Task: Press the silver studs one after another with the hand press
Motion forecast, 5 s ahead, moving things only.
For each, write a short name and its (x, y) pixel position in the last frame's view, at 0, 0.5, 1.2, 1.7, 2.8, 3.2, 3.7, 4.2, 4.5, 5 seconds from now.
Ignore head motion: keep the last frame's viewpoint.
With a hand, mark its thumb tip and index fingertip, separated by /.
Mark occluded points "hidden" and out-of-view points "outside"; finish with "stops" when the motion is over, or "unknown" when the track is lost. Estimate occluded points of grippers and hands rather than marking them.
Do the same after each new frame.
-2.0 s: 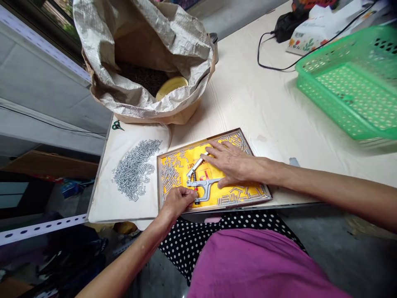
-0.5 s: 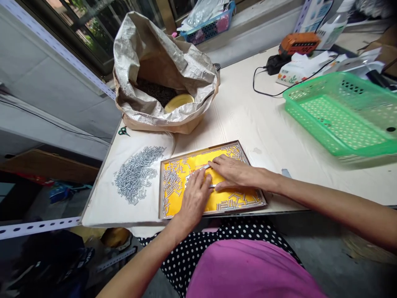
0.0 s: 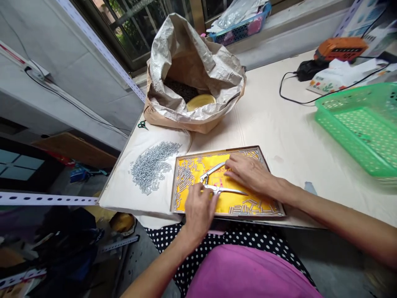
silver hand press pliers: (213, 184) (212, 188) (213, 187) (211, 186) (212, 184) (212, 185) (220, 188) (219, 184) (207, 185) (209, 185)
small silver stud: hidden hidden hidden (165, 169) (203, 196) (203, 198) hidden hidden hidden hidden
left hand: (216, 194)/(214, 191) (194, 190)/(192, 196) (155, 175)/(158, 177) (166, 171)/(166, 173) (205, 195)/(200, 202) (205, 196)/(200, 201) (224, 192)/(224, 175) (220, 188)/(220, 178) (238, 210)/(236, 192) (200, 191)/(196, 200)
right hand: (224, 172)/(226, 172) (224, 192)/(229, 194) (225, 192)/(230, 194) (225, 191)/(227, 192) (224, 196)/(222, 176) (225, 193)/(220, 170) (226, 194)/(218, 170) (225, 186)/(225, 180) (228, 170)/(226, 169) (227, 200)/(228, 194)

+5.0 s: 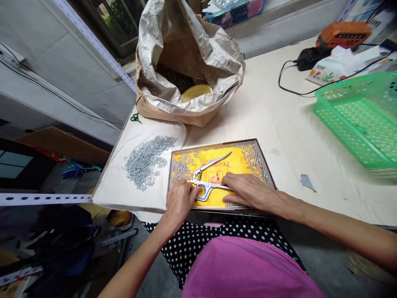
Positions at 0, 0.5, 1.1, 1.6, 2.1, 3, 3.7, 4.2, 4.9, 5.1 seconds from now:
silver hand press pliers: (207, 180) (225, 169) (233, 168) (228, 175) (213, 180) (212, 177) (212, 179) (213, 179) (212, 180) (218, 178)
left hand: (198, 187)/(193, 195) (199, 194)/(197, 194) (207, 186)/(206, 187) (198, 167)/(201, 160) (152, 169)/(154, 169) (160, 168)/(161, 171) (210, 188)/(204, 193) (210, 190)/(204, 194) (206, 188)/(203, 192) (222, 185)/(220, 166)
right hand: (225, 194)/(226, 189) (245, 173)/(247, 177) (259, 175)/(259, 176) (251, 181)/(252, 184) (228, 182)/(232, 184) (227, 179)/(226, 183) (228, 182)/(223, 185) (227, 185)/(224, 179) (227, 184)/(224, 167) (228, 185)/(224, 168)

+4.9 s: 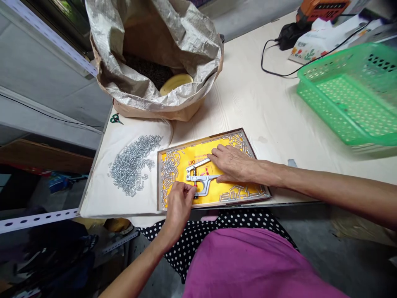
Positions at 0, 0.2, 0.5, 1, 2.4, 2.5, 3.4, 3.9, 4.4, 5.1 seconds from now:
silver hand press pliers: (202, 175) (207, 173) (212, 173) (213, 170) (202, 176) (202, 176) (202, 177) (199, 174) (198, 175) (197, 177)
small silver stud: hidden hidden hidden hidden hidden hidden hidden (184, 183) (190, 188) (191, 192)
left hand: (196, 185)/(194, 190) (212, 180)/(207, 161) (216, 175)/(214, 156) (220, 171)/(214, 169) (182, 180)/(183, 185) (173, 178)/(173, 179) (140, 180)/(143, 185) (188, 182)/(183, 184) (193, 185)/(188, 193) (194, 192)/(190, 198)
right hand: (217, 178)/(213, 161) (218, 179)/(212, 162) (218, 177)/(217, 162) (217, 170)/(220, 169) (216, 179)/(220, 182) (216, 180)/(220, 182) (215, 180)/(219, 182) (215, 177)/(214, 180) unknown

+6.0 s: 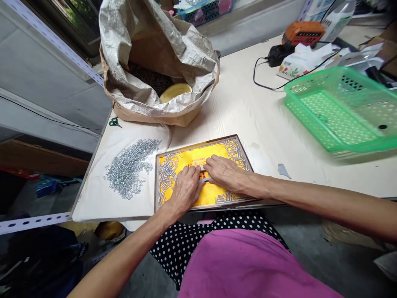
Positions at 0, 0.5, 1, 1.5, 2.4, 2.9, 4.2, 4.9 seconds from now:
silver hand press pliers: (203, 175) (193, 173) (192, 180) (198, 166) (198, 179) (199, 178) (196, 178) (196, 179)
small silver stud: hidden hidden hidden hidden hidden (136, 175) (189, 192) (189, 191)
left hand: (203, 181)/(203, 171) (205, 186)/(209, 180) (182, 188)/(181, 192) (186, 193)/(184, 195) (144, 175)/(147, 177) (136, 178)/(139, 176) (194, 190)/(187, 195) (192, 188)/(186, 195)
right hand: (209, 174)/(208, 172) (208, 174)/(209, 165) (207, 185)/(210, 181) (214, 173)/(218, 176) (212, 184)/(219, 186) (213, 184)/(216, 184) (210, 181)/(210, 182) (209, 180)/(200, 164)

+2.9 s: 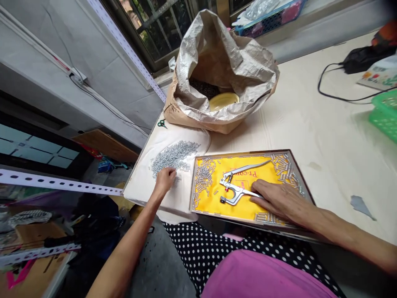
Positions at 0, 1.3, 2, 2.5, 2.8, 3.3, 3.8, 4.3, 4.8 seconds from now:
silver hand press pliers: (236, 187) (233, 186) (233, 187) (244, 185) (245, 186) (230, 186) stops
small silver stud: (176, 171) (225, 198) (224, 197) hidden hidden hidden hidden hidden hidden
left hand: (175, 173)/(177, 172) (230, 198)/(223, 201) (228, 195)/(221, 200) (241, 192)/(245, 178) (244, 192)/(242, 190) (261, 208)/(261, 204) (218, 195)/(216, 199) (211, 194)/(209, 201) (186, 171)/(187, 175)
right hand: (252, 196)/(255, 197) (249, 192)/(248, 194) (248, 191)/(240, 172) (252, 192)/(250, 179) (252, 189)/(250, 191) (250, 166)/(252, 169) (248, 201)/(249, 201) (249, 190)/(251, 199) (252, 195)/(256, 201)

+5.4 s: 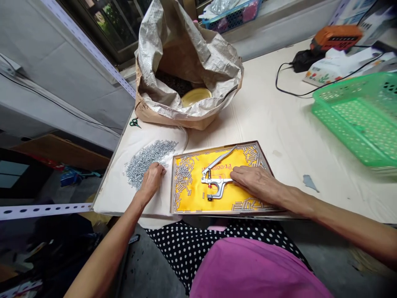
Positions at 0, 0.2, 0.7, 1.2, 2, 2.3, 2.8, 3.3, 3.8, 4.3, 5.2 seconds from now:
silver hand press pliers: (217, 178) (218, 178) (217, 179) (216, 180) (214, 182) (214, 182) (222, 181) (223, 177) (209, 175) (211, 177) (219, 180)
small silver stud: hidden (163, 171) (209, 189) (209, 193) (208, 196) (207, 196) hidden hidden hidden hidden hidden
left hand: (164, 170)/(165, 174) (161, 173)/(164, 176) (211, 189)/(207, 191) (213, 190)/(208, 195) (212, 192)/(205, 199) (209, 193)/(204, 202) (224, 189)/(224, 168) (223, 179)/(221, 178) (236, 191)/(235, 190) (200, 183)/(198, 186) (165, 169)/(167, 173)
right hand: (236, 178)/(237, 185) (237, 179)/(237, 186) (237, 181)/(234, 187) (236, 183)/(232, 188) (228, 190)/(220, 163) (226, 188)/(221, 164) (232, 190)/(228, 171) (230, 175)/(229, 176) (231, 155)/(228, 158) (218, 188)/(222, 184) (231, 185)/(237, 189)

